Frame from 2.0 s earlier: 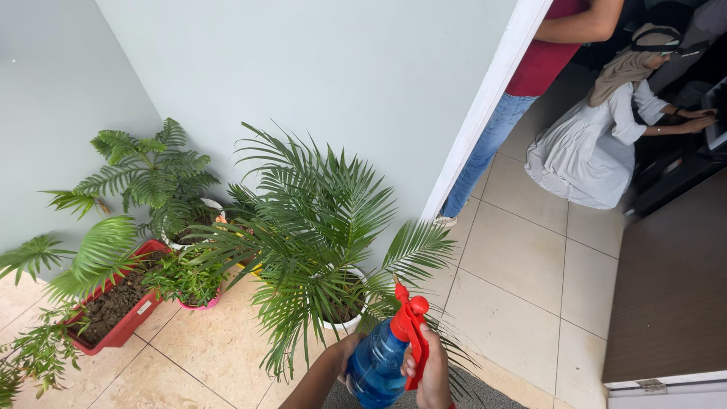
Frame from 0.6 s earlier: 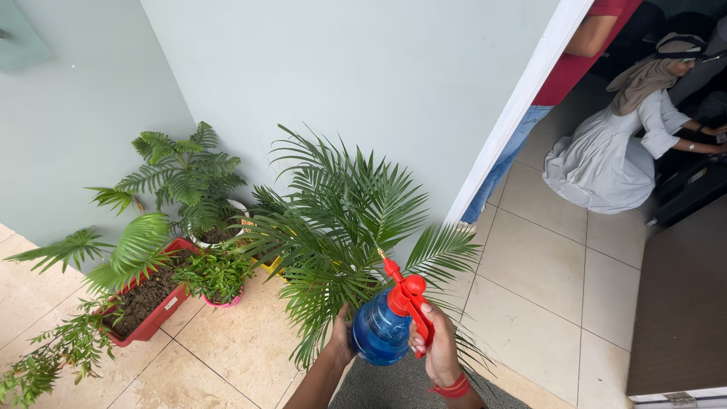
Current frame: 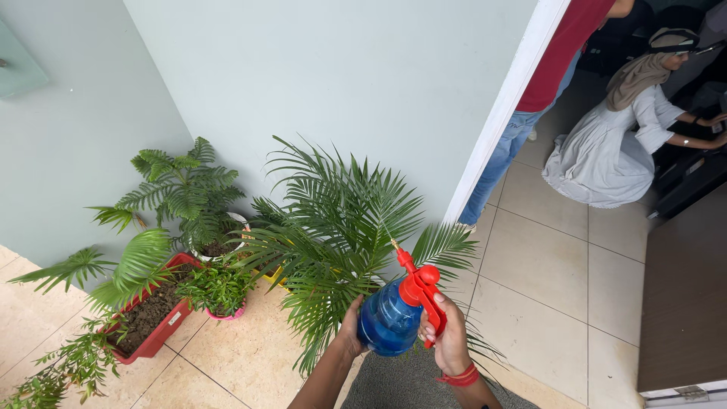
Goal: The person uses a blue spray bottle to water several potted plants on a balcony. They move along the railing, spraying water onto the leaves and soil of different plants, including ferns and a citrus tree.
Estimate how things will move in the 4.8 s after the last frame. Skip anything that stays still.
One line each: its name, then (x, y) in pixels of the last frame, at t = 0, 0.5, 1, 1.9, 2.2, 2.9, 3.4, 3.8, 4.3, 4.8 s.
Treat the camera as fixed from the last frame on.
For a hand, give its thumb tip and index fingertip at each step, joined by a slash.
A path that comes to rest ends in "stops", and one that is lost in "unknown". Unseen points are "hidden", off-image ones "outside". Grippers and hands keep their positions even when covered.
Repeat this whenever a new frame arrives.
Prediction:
blue spray bottle with red pump top: (398, 312) (406, 319) (395, 335) (383, 331) (377, 315) (377, 307) (375, 307) (379, 305) (373, 297) (360, 303)
left hand: (359, 296)/(388, 307) (374, 311)/(396, 328) (370, 334)/(404, 343) (365, 336)/(397, 335) (350, 315)/(385, 315) (346, 298)/(367, 305) (348, 295)/(370, 302) (352, 286)/(368, 290) (328, 286)/(354, 288) (325, 303)/(353, 294)
right hand: (439, 295)/(426, 313) (450, 293)/(436, 313) (419, 295)/(415, 321) (388, 290)/(384, 307) (398, 282)/(384, 297) (414, 286)/(402, 310) (405, 288)/(389, 298) (422, 296)/(403, 314) (418, 296)/(395, 291) (398, 292)/(378, 293)

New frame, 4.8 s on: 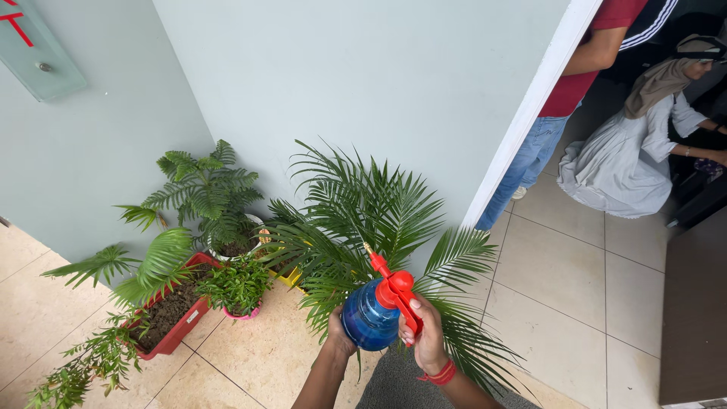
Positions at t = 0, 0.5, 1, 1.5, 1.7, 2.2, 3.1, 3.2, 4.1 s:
blue spray bottle with red pump top: (378, 309) (377, 321) (381, 323) (391, 323) (392, 327) (389, 321) (400, 353) (401, 354) (398, 337)
left hand: (342, 307)/(370, 299) (343, 323)/(370, 318) (343, 320)/(365, 317) (351, 320)/(372, 316) (354, 326)/(377, 322) (346, 303)/(340, 301) (423, 278)/(435, 277) (425, 284)/(437, 285) (423, 253)/(439, 253)
right hand: (418, 301)/(397, 300) (411, 305)/(398, 316) (421, 313)/(399, 309) (436, 317)/(414, 318) (436, 318)/(413, 312) (425, 315)/(412, 326) (422, 332)/(410, 341) (425, 330)/(413, 338) (415, 314)/(413, 328)

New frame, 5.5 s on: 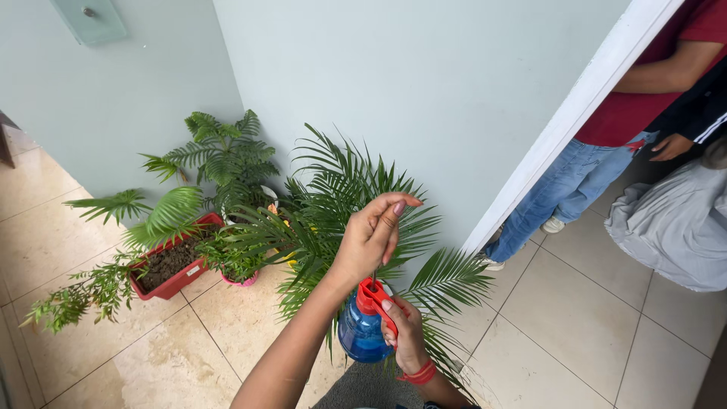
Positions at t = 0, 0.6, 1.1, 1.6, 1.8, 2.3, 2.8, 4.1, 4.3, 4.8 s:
blue spray bottle with red pump top: (367, 322) (347, 351) (347, 382) (323, 401) outside (281, 387) (298, 358) (316, 363) (324, 362) (349, 370)
left hand: (398, 206)/(417, 207) (280, 324)/(278, 317) (325, 364)/(353, 369) (304, 372)/(331, 381) (277, 379)/(306, 383) (264, 379)/(291, 372) (274, 359)/(302, 350) (289, 350)/(308, 350) (292, 349)/(313, 352) (323, 352)/(349, 366)
right hand: (389, 302)/(378, 308) (381, 338)/(365, 341) (375, 364)/(359, 364) (350, 379)/(341, 400) (310, 391)/(303, 405) (275, 333)/(272, 360) (306, 297)/(303, 324) (345, 330)/(335, 352) (357, 329)/(345, 350) (380, 346)/(366, 358)

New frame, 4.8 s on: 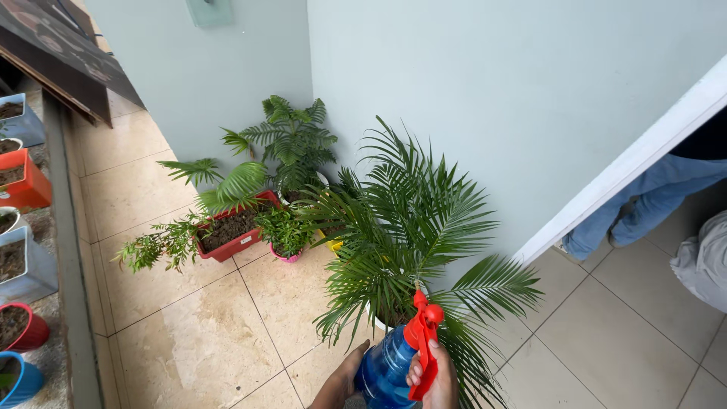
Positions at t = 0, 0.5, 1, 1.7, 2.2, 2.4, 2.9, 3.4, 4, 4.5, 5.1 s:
blue spray bottle with red pump top: (396, 360) (423, 374) (436, 374) (439, 391) (470, 357) (480, 348) (481, 369) (480, 395) (508, 334) (518, 367) (580, 391)
left hand: (368, 340)/(391, 358) (391, 349)/(403, 371) (393, 361)/(412, 373) (384, 391)/(404, 392) (416, 379)/(437, 377) (431, 372)/(449, 371) (443, 380)/(465, 374) (428, 401)/(442, 382) (452, 331)/(470, 328) (467, 362)/(479, 364) (409, 392)/outside
right hand: (438, 340)/(421, 350) (473, 355)/(453, 371) (481, 347)/(463, 362) (491, 358)/(489, 386) (517, 308)/(521, 337) (517, 297)/(525, 325) (494, 328)/(502, 346) (515, 351)/(517, 376) (568, 291)/(558, 312) (564, 324)/(567, 353) (572, 355)/(562, 375)

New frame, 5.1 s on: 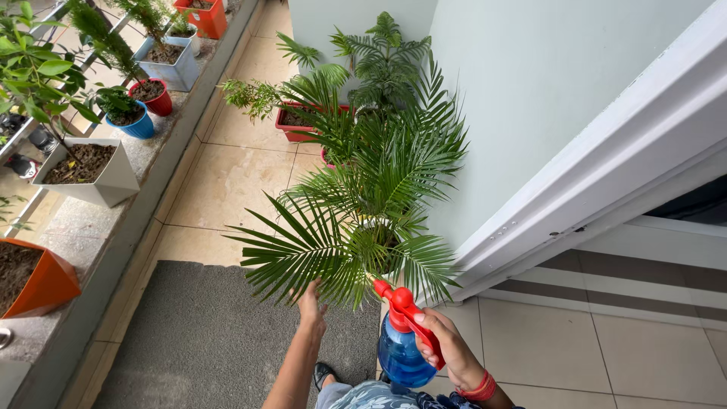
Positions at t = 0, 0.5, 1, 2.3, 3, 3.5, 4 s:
blue spray bottle with red pump top: (407, 341) (447, 348) (460, 358) (397, 399) (413, 401) (414, 401) (401, 405)
left hand: (319, 281)/(294, 285) (306, 269)/(300, 263) (334, 295)/(311, 301) (381, 362)/(396, 379) (390, 365)/(406, 381) (390, 364)/(404, 382) (377, 374)/(392, 394)
right hand: (422, 310)/(407, 325) (451, 320)/(440, 333) (460, 325)/(461, 344) (445, 395)/outside (462, 393)/outside (468, 394)/outside (449, 389)/(433, 407)

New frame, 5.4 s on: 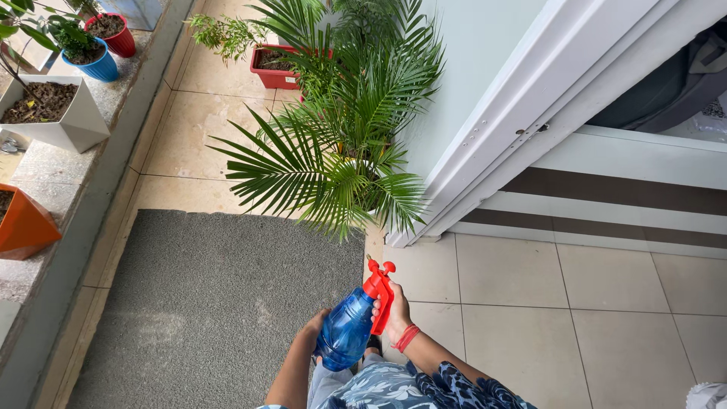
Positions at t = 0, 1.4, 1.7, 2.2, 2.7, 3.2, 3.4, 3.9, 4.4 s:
blue spray bottle with red pump top: (353, 320) (382, 282) (381, 276) (372, 268) (365, 260) (362, 241) (370, 228) (387, 221) (363, 243)
left hand: (335, 306)/(355, 314) (352, 262)/(354, 265) (349, 258)/(350, 260) (337, 249)/(336, 255) (330, 244)/(329, 251) (326, 228)/(327, 234) (331, 214)/(335, 219) (349, 206)/(356, 206) (323, 221)/(337, 238)
right hand: (393, 281)/(379, 293) (425, 275)/(412, 291) (424, 272)/(411, 284) (412, 259)/(399, 268) (405, 247)/(393, 258) (404, 227)/(390, 239) (416, 220)/(399, 229) (435, 217)/(417, 226) (405, 232)/(394, 244)

